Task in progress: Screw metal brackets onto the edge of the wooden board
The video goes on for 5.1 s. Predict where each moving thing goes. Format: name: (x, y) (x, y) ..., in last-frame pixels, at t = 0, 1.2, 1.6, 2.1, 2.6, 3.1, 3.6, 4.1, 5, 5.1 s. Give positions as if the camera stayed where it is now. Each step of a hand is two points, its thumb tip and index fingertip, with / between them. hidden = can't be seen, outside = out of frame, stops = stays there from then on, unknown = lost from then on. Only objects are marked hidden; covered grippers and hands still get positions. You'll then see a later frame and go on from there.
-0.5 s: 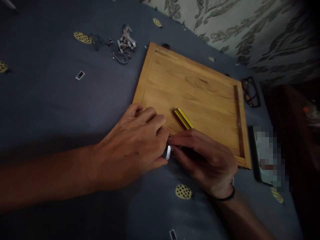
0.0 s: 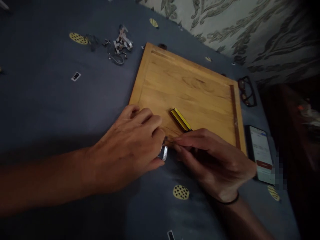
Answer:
yellow and black screwdriver: (185, 125) (185, 125) (185, 125) (185, 125) (187, 127) (194, 123) (281, 110) outside (285, 150) (281, 150)
silver metal bracket: (163, 151) (163, 151) (163, 152) (163, 151) (159, 147) stops
left hand: (163, 154)/(154, 145) (166, 150)/(156, 141) (163, 153)/(155, 143) (163, 153)/(154, 143) (160, 154)/(155, 140) (161, 153)/(159, 140) (160, 154)/(157, 140) (160, 157)/(158, 138) (160, 156)/(155, 139) (161, 155)/(155, 139)
right hand: (175, 145)/(173, 144) (169, 146)/(164, 147) (167, 146)/(160, 148) (165, 147)/(161, 140) (187, 133)/(193, 132) (200, 133)/(202, 136) (261, 142)/(247, 136) (256, 143)/(259, 119) (254, 149)/(223, 141) (249, 150)/(222, 143)

